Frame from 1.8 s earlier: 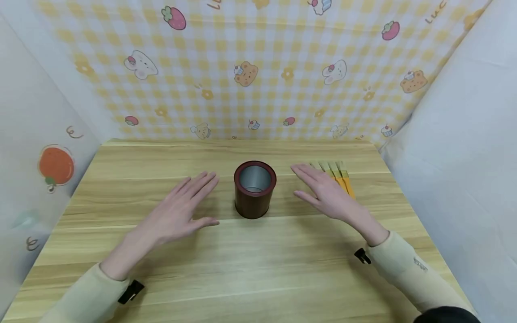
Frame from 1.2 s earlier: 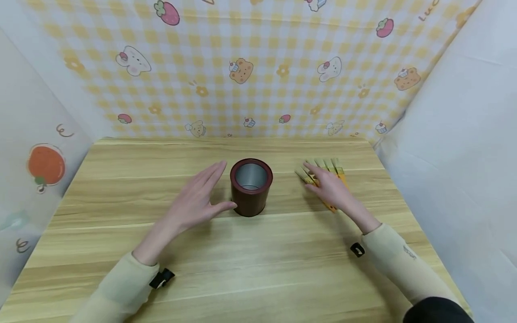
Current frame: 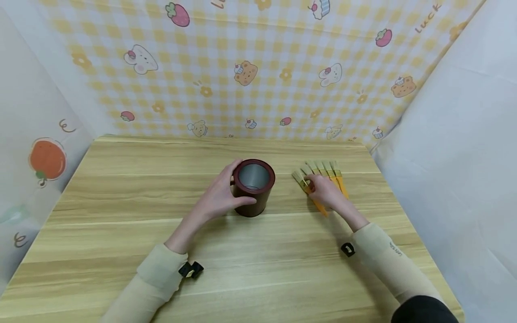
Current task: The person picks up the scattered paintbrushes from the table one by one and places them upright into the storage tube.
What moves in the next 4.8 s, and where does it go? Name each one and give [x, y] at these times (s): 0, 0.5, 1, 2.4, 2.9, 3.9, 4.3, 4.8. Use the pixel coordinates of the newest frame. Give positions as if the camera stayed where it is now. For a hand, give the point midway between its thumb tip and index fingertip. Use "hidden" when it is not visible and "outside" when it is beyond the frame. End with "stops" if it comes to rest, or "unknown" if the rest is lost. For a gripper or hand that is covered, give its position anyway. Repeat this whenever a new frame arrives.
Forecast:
dark red-brown mug-shaped storage tube: [253, 188] [254, 192] [254, 195] [257, 198] stops
orange-handled paintbrush: [310, 192] [304, 167] [301, 146] [258, 189] stops
orange-handled paintbrush: [318, 188] [318, 188] [318, 188] [318, 188] [318, 188] [319, 188] [318, 188] [315, 177]
left hand: [246, 179] [247, 184] [248, 188] stops
right hand: [306, 186] [302, 160] [304, 139] [269, 164] [301, 155] [310, 176] [311, 181] [310, 166]

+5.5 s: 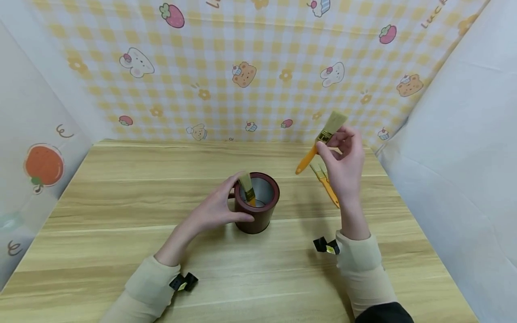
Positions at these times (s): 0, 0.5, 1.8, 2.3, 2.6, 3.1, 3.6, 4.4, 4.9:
orange-handled paintbrush: [320, 144] [292, 156] [256, 193] stops
orange-handled paintbrush: [327, 187] [327, 187] [327, 187] [327, 187] [327, 187] [327, 187] [324, 185] [317, 185] [315, 167]
right hand: [323, 137] [294, 149] [286, 157] [314, 150] [320, 158] [318, 168] [318, 172] [313, 178] [313, 159]

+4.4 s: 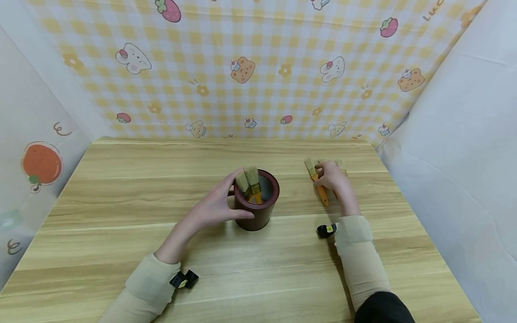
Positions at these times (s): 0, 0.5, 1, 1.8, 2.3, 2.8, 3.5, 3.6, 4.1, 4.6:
orange-handled paintbrush: [317, 182] [315, 164] [321, 140] [280, 160] [260, 189] stops
right hand: [313, 175] [313, 156] [320, 134] [281, 159] [272, 164] [296, 148] [322, 150] [322, 153] [326, 165] [327, 170]

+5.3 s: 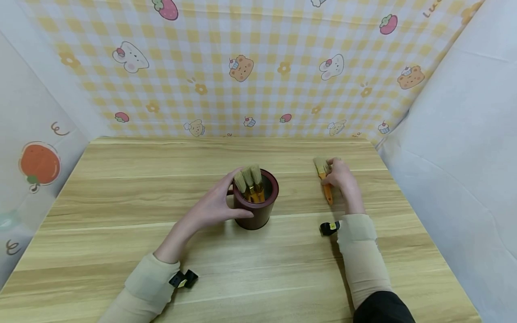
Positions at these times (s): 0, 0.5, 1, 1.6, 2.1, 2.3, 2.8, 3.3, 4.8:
orange-handled paintbrush: [325, 181] [323, 161] [317, 141] [286, 152] [271, 167] [269, 172] [260, 186] stops
right hand: [323, 172] [321, 157] [315, 137] [284, 152] [271, 165] [268, 168] [276, 159] [313, 141] [334, 170]

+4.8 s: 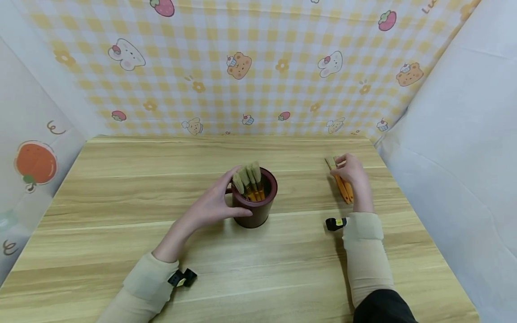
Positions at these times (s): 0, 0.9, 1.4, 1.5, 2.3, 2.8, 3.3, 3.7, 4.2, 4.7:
orange-handled paintbrush: [338, 179] [332, 178] [327, 159] [326, 154] [296, 147] [271, 167] [263, 190] stops
right hand: [333, 168] [329, 172] [325, 152] [324, 148] [297, 143] [271, 162] [281, 154] [309, 137] [337, 139] [343, 155]

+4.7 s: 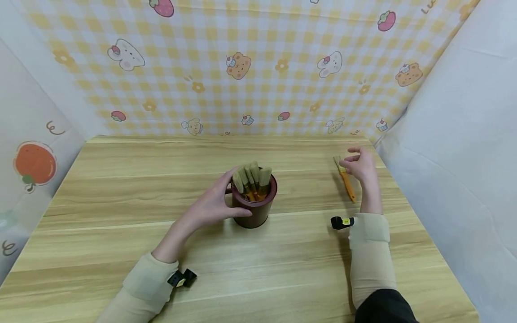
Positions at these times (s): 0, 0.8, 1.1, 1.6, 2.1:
orange-handled paintbrush: [345, 178] [344, 178] [342, 178] [331, 155] [305, 144]
right hand: [343, 155] [344, 172] [341, 171] [330, 150] [304, 137]

